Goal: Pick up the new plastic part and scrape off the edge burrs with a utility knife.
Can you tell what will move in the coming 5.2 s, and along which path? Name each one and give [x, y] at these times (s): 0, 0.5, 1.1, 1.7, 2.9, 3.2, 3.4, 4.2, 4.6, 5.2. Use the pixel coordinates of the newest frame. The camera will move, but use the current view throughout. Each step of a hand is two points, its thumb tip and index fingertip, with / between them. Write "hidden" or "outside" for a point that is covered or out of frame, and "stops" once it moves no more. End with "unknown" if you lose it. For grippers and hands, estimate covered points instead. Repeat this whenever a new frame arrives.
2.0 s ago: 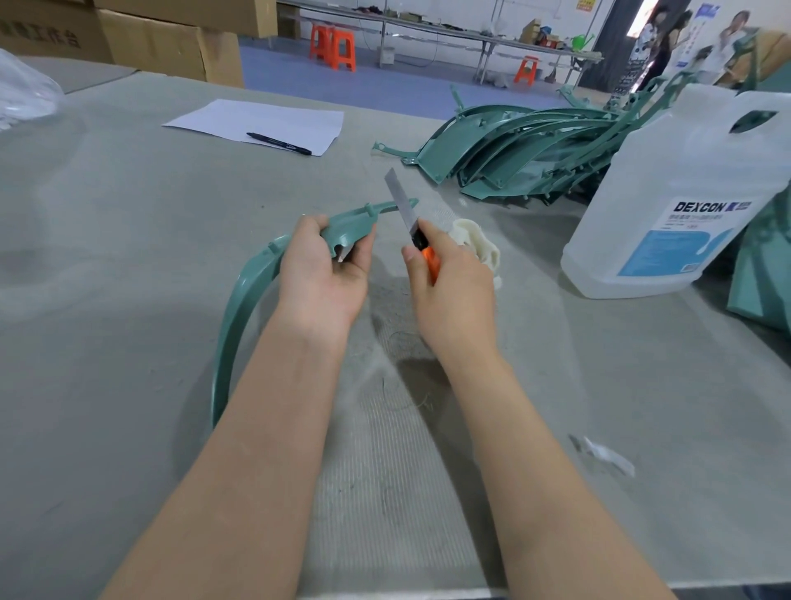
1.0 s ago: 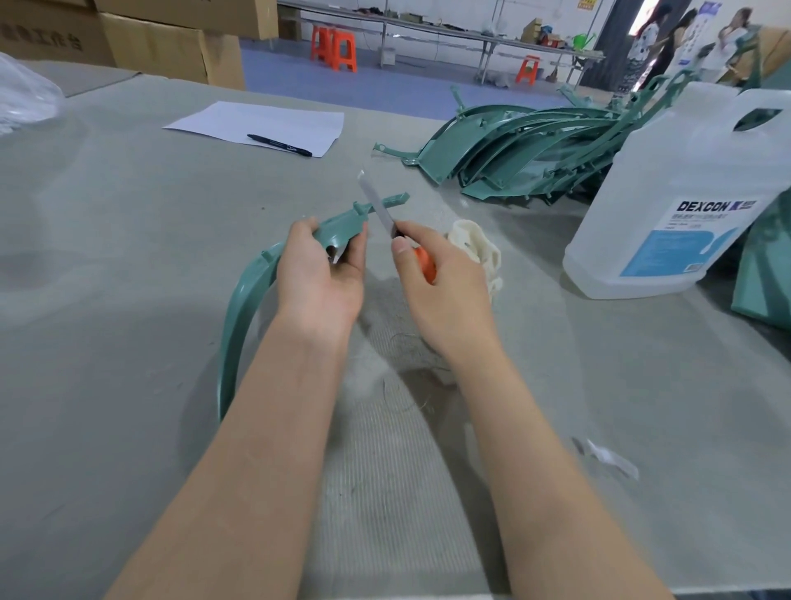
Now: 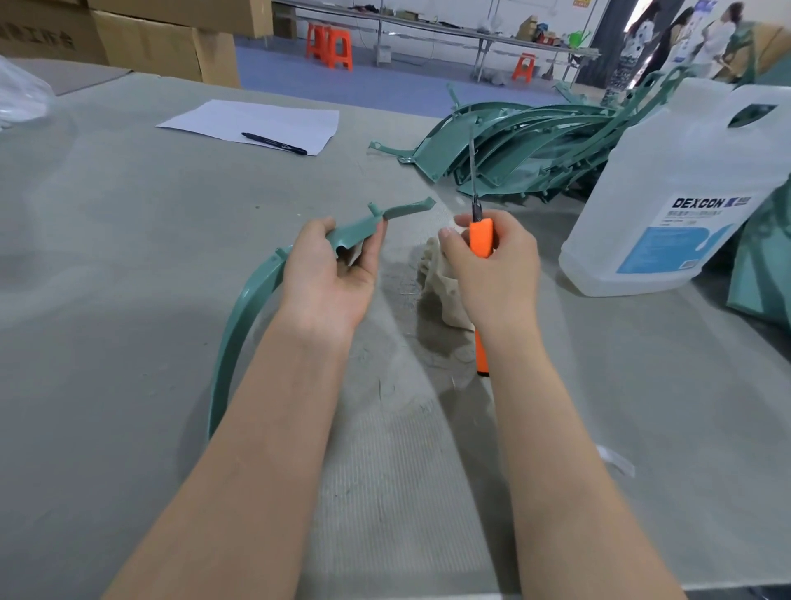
curved green plastic part: [274, 265] [282, 260] [270, 250] [281, 234] [286, 233] [272, 237] [267, 236] [263, 228] [273, 237] [257, 239]
orange utility knife: [481, 245] [473, 248] [522, 240] [500, 241] [476, 244] [536, 237] [483, 278] [421, 253] [434, 257] [438, 255]
left hand: [346, 216]/[358, 214] [374, 222]/[388, 226] [355, 217]/[366, 221] [363, 214]/[369, 217] [365, 214]/[371, 213] [352, 209]/[364, 210] [339, 202]/[349, 201] [323, 201]/[332, 198] [330, 206]/[336, 208] [318, 206]/[325, 205]
right hand: [445, 224]/[453, 219] [437, 235]/[441, 229] [494, 218]/[494, 244] [473, 235]/[483, 254] [442, 225]/[444, 228] [503, 196]/[508, 213] [466, 202]/[469, 201] [393, 240]/[409, 236] [413, 240]/[431, 237] [413, 230]/[421, 244]

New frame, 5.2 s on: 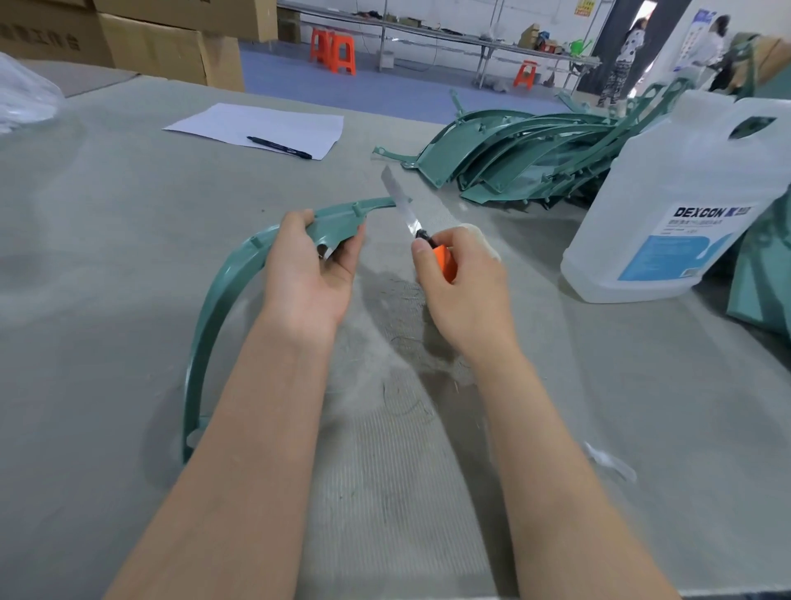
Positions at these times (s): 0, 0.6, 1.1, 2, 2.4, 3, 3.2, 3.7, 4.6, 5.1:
curved green plastic part: [265, 242] [271, 240] [269, 244] [326, 208] [330, 195] [287, 215] [284, 218] [280, 219] stops
orange utility knife: [442, 261] [446, 266] [459, 261] [498, 285] [494, 292] [513, 250] [475, 254] [461, 264] [488, 264] [461, 269]
left hand: [325, 211]/[332, 210] [331, 212]/[337, 211] [333, 211]/[340, 210] [382, 204]/[387, 206] [383, 201]/[387, 201] [342, 203]/[347, 200] [339, 203]/[347, 199] [339, 204]/[346, 202] [337, 212]/[344, 212] [335, 208]/[341, 209]
right hand: [419, 235]/[426, 249] [423, 244]/[423, 259] [428, 227]/[424, 257] [474, 231]/[466, 252] [469, 248]/[478, 263] [484, 221]/[494, 224] [453, 218]/[447, 244] [429, 230]/[430, 266] [467, 231]/[463, 267] [430, 238]/[433, 274]

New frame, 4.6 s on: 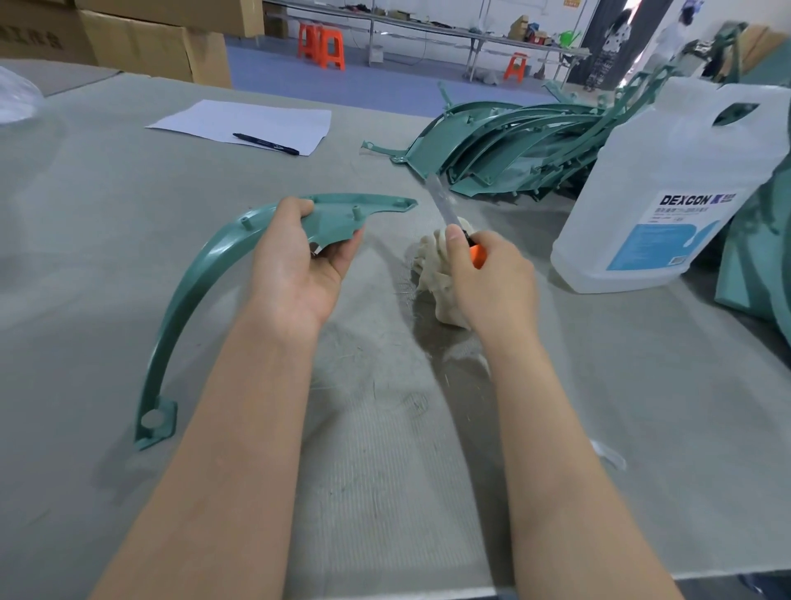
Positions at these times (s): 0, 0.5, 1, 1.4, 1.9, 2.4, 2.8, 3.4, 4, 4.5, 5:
orange utility knife: [476, 256] [449, 262] [451, 262] [451, 267] [461, 295] [459, 296] [460, 301] [463, 297] [435, 262] [441, 259] [472, 255]
right hand: [454, 224]/[452, 260] [416, 231]/[422, 267] [418, 230]/[425, 264] [407, 246]/[416, 253] [451, 220]/[444, 261] [445, 227]/[439, 267] [440, 230]/[432, 274] [449, 220]/[433, 262] [406, 239]/[401, 238] [415, 237]/[418, 237] [447, 230]/[458, 220]

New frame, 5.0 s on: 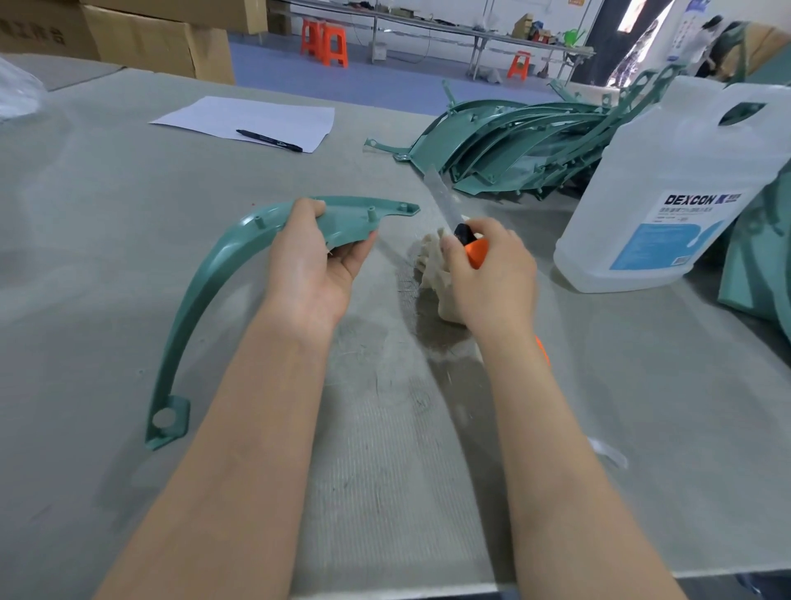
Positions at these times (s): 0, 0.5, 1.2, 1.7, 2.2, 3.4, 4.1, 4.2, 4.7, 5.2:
curved green plastic part: [272, 219] [282, 212] [261, 226] [265, 218] [264, 210] [277, 197] [360, 152] [359, 152] [322, 130] [351, 171]
orange utility knife: [476, 254] [455, 260] [475, 291] [469, 284] [500, 274] [494, 280] [431, 313] [436, 312] [501, 274] [529, 268]
left hand: [330, 204]/[337, 204] [340, 202]/[347, 200] [330, 200]/[340, 200] [336, 198]/[346, 197] [335, 194]/[347, 190] [331, 210]/[325, 201] [395, 177]/[434, 179] [397, 174]/[438, 178] [360, 147]/[379, 123] [387, 190]/[397, 183]
right hand: [451, 228]/[462, 218] [427, 233]/[431, 244] [458, 212]/[437, 249] [453, 216]/[437, 256] [466, 210]/[470, 215] [485, 247]/[488, 229] [406, 272]/[397, 268] [409, 279]/[401, 270] [481, 244]/[478, 237] [535, 186]/[518, 217]

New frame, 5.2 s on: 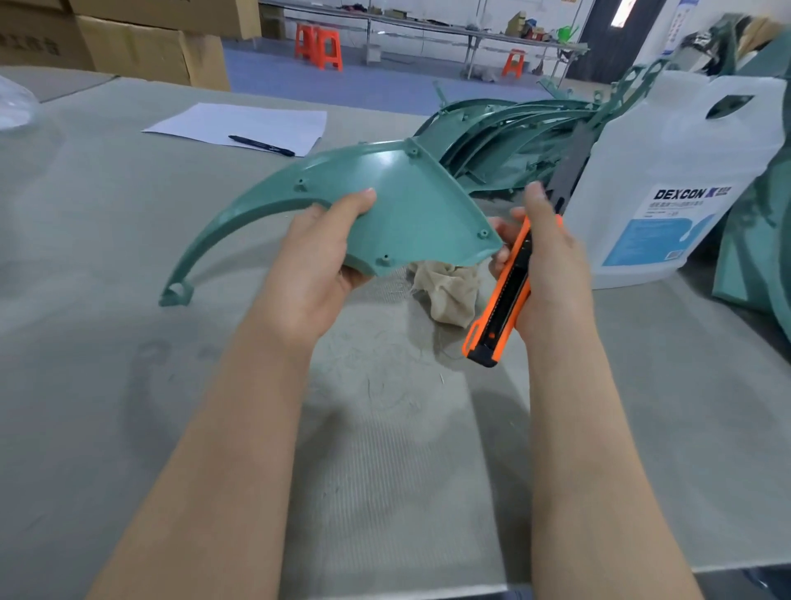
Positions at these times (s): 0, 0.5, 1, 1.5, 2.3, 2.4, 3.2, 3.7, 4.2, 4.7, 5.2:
curved green plastic part: [336, 174] [328, 159] [322, 154] [224, 155] [199, 174] [200, 174] [202, 175] [211, 177] [216, 183] [221, 187] [204, 191]
orange utility knife: [519, 266] [499, 265] [470, 266] [425, 282] [383, 261] [383, 261] [390, 259] [394, 258] [399, 257] [404, 258] [417, 257]
left hand: [374, 192]/[382, 184] [349, 179]/[359, 174] [391, 203]/[396, 190] [325, 175]/[340, 179] [310, 180]/[348, 199] [310, 178]/[348, 204] [287, 164]/[339, 187] [305, 171]/[342, 182] [328, 185]/[346, 187] [329, 189]/[347, 189] [310, 191]/[326, 184]
right hand: [522, 184]/[507, 215] [477, 204]/[479, 214] [464, 200]/[466, 224] [416, 204]/[400, 255] [346, 235]/[368, 245] [347, 237]/[369, 246] [356, 234]/[367, 233] [364, 231]/[377, 236] [369, 229]/[383, 238] [372, 230]/[384, 238] [382, 225]/[400, 254]

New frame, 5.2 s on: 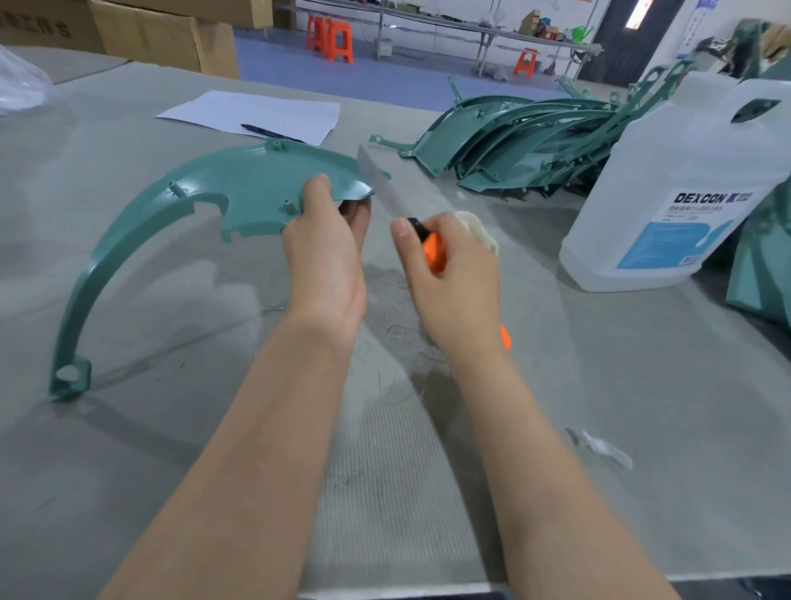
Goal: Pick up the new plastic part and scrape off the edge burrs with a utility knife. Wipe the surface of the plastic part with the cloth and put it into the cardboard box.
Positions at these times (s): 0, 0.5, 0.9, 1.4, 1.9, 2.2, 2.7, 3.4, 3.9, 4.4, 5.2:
curved green plastic part: [224, 177] [229, 179] [227, 183] [272, 172] [294, 144] [290, 139] [285, 128] [298, 118] [299, 131] [319, 122] [344, 88]
orange utility knife: [434, 252] [421, 258] [465, 247] [459, 239] [474, 238] [553, 241] [517, 283] hidden hidden [539, 316] [539, 316]
off-white cloth: [481, 235] [481, 235] [481, 235] [481, 235] [481, 235] [481, 235] [481, 235] [523, 204] [494, 240] [439, 198] [503, 236]
left hand: [328, 181]/[346, 175] [333, 183]/[353, 184] [330, 184]/[347, 173] [374, 200]/[403, 194] [394, 193]/[413, 198] [387, 191]/[403, 186] [367, 200]/[364, 177] [369, 206]/[363, 195] [376, 209]/[372, 188] [406, 192]/[416, 185] [432, 180]/[421, 164]
right hand: [400, 218]/[416, 248] [385, 226]/[406, 253] [437, 207]/[450, 239] [417, 219]/[421, 219] [442, 229]/[449, 239] [523, 221]/[518, 231] [522, 290]/[528, 264] [553, 213]/[548, 212] [538, 214]/[537, 193] [417, 206]/[431, 185] [526, 209]/[494, 208]

